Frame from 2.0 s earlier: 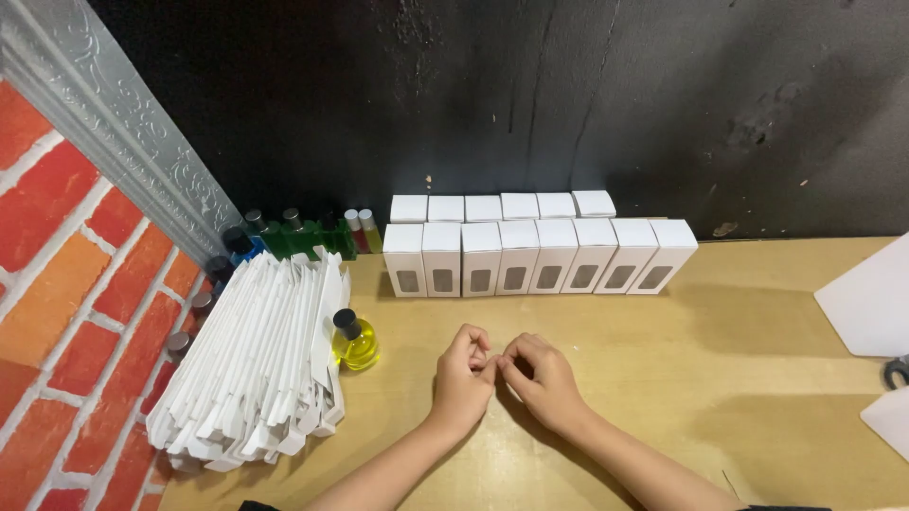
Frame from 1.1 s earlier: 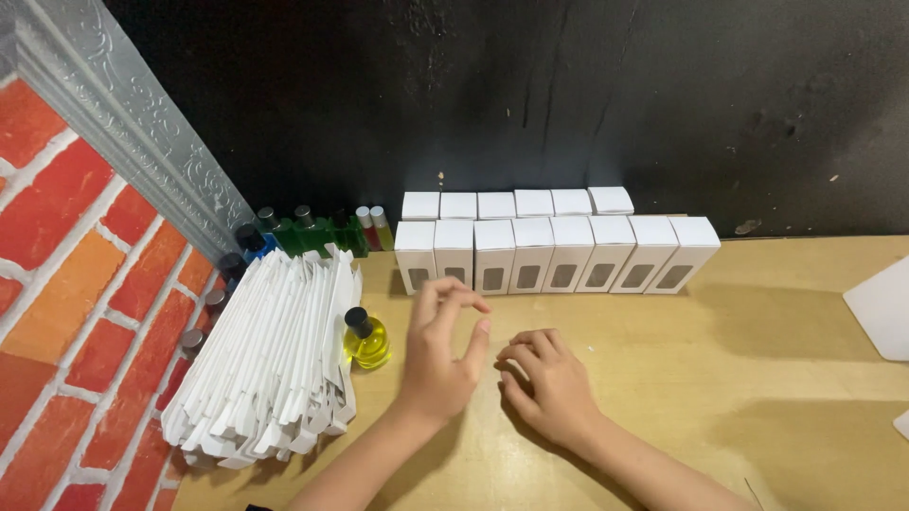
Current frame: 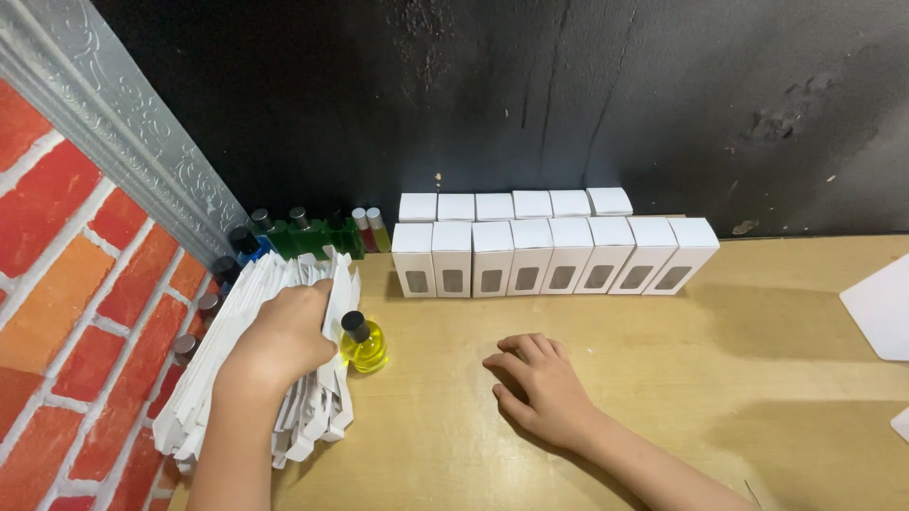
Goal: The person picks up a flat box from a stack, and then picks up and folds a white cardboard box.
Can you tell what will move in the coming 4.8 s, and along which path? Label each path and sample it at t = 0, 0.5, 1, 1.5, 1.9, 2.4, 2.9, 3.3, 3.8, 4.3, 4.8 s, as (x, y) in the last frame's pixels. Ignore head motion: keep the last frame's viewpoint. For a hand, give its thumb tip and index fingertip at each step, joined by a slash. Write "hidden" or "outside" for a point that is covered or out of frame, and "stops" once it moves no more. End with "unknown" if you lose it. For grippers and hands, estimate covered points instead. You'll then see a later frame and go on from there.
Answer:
white cardboard box with window and open flaps: (332, 315) (318, 314) (327, 257) (551, 339) (540, 350) (537, 353) (535, 353) (539, 352) (544, 346) (545, 344) (539, 349)
left hand: (305, 344)/(330, 290) (291, 335)/(297, 284) (293, 316)/(270, 243) (516, 360)/(512, 308) (515, 371)/(508, 338) (522, 348)/(508, 329) (522, 348)/(510, 331) (530, 358)/(513, 322) (513, 396)/(507, 303) (507, 388)/(509, 303) (517, 356)/(510, 317)
right hand: (498, 388)/(487, 365) (498, 387)/(488, 365) (503, 370)/(492, 360) (598, 320)/(548, 327) (560, 326)/(544, 328) (556, 328)/(538, 330) (554, 328)/(543, 340) (558, 325)/(547, 343) (564, 321)/(552, 333) (565, 319)/(558, 335) (583, 328)/(553, 339)

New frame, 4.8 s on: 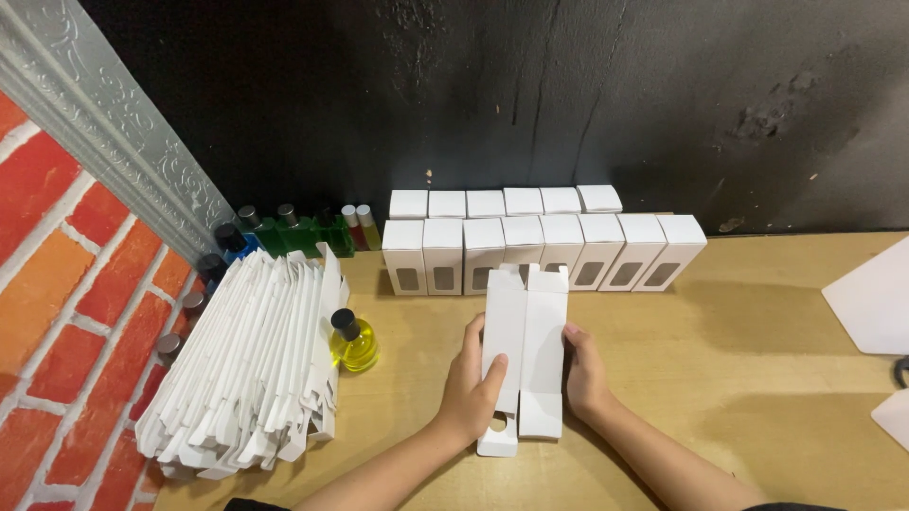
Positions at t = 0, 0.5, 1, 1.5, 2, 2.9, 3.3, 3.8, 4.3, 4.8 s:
left hand: (502, 355)/(495, 315) (514, 355)/(483, 296) (522, 366)/(522, 376) (506, 352)/(519, 350) (506, 351)/(515, 349) (505, 347)/(513, 327) (515, 366)/(530, 356) (506, 355)/(493, 382) (507, 347)/(484, 377) (499, 354)/(519, 330)
right hand: (568, 326)/(538, 338) (560, 328)/(533, 338) (530, 342)/(543, 315) (536, 341)/(540, 308) (567, 346)/(532, 322) (571, 348)/(536, 327) (555, 348)/(535, 296) (533, 346)/(544, 305) (575, 335)/(554, 352) (561, 333)/(524, 331)

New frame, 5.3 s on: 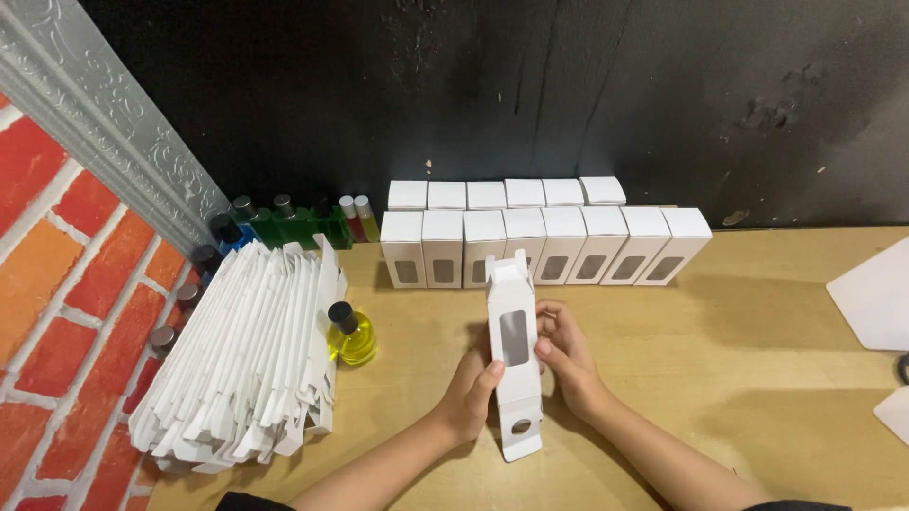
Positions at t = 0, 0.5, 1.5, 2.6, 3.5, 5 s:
white cardboard box with window and open flaps: (514, 345) (525, 342) (531, 338) (532, 341) (526, 336) (531, 347)
left hand: (505, 360)/(533, 351) (493, 341)/(505, 338) (499, 339)/(496, 313) (512, 351)/(516, 359) (509, 355)/(520, 347) (508, 349)/(496, 374)
right hand: (539, 342)/(531, 315) (529, 333)/(533, 304) (570, 327)/(540, 314) (569, 330)/(543, 328) (554, 331)/(530, 316) (564, 336)/(541, 330)

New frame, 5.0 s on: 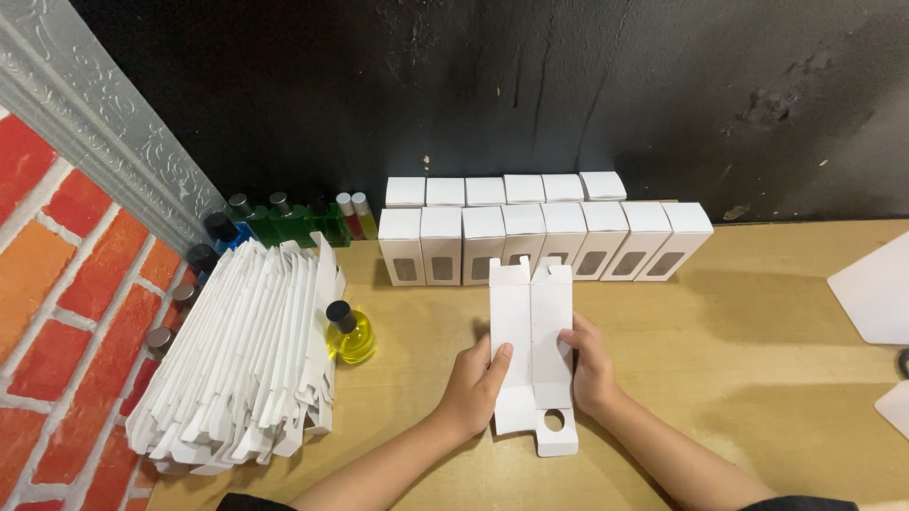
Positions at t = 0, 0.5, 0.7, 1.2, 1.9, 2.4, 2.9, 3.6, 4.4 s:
left hand: (508, 346)/(496, 371) (510, 347)/(492, 376) (509, 348)/(489, 376) (505, 343)/(515, 330) (495, 343)/(509, 322) (496, 338)/(507, 319) (508, 336)/(497, 318) (501, 347)/(516, 309) (504, 346)/(493, 374)
right hand: (564, 333)/(541, 326) (577, 338)/(545, 332) (580, 342)/(547, 336) (572, 340)/(543, 338) (560, 330)/(544, 348) (564, 334)/(535, 342) (576, 325)/(534, 322) (568, 327)/(531, 308) (531, 337)/(534, 315)

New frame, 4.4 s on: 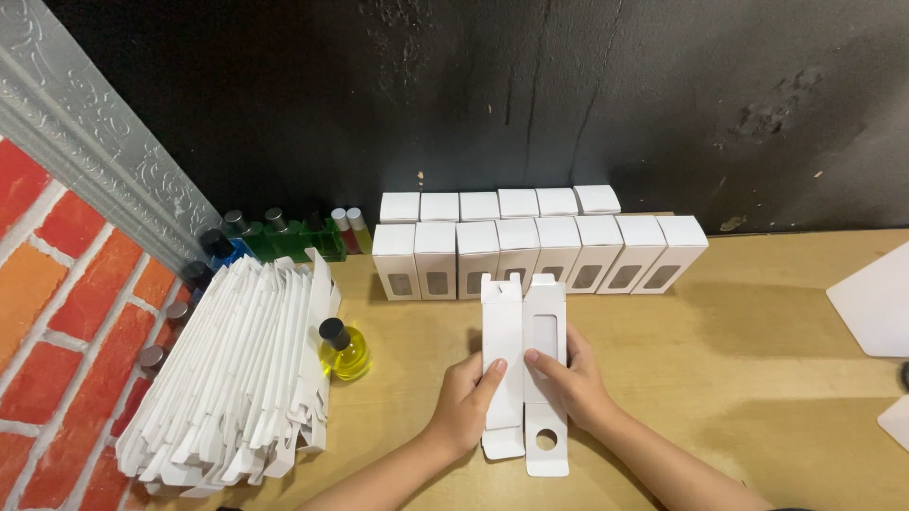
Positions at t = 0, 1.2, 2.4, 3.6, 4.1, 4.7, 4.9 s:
left hand: (502, 361)/(491, 389) (502, 355)/(487, 334) (498, 354)/(519, 356) (510, 358)/(492, 324) (502, 350)/(491, 308) (503, 363)/(521, 350) (499, 361)/(516, 357)
right hand: (529, 351)/(532, 328) (571, 341)/(538, 322) (531, 350)/(540, 323) (570, 335)/(535, 317) (565, 334)/(534, 301) (534, 344)/(539, 329) (525, 343)/(541, 328)

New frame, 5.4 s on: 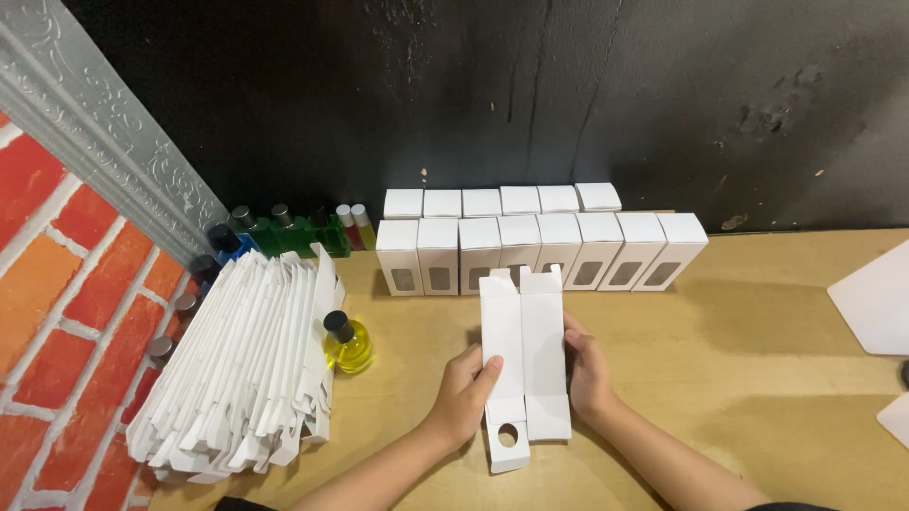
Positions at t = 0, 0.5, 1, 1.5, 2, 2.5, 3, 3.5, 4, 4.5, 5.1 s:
left hand: (498, 356)/(481, 381) (506, 357)/(510, 367) (503, 352)/(504, 331) (502, 352)/(502, 328) (492, 356)/(509, 389) (519, 362)/(522, 374) (518, 363)/(500, 389) (514, 355)/(507, 340) (492, 366)/(522, 337) (514, 373)/(524, 353) (500, 365)/(515, 359)
right hand: (568, 332)/(530, 313) (581, 337)/(543, 323) (576, 333)/(543, 326) (575, 327)/(541, 315) (538, 342)/(536, 316) (532, 339)/(543, 316) (574, 343)/(546, 325) (569, 341)/(540, 317) (553, 344)/(527, 316) (543, 350)/(524, 313) (531, 345)/(544, 311)

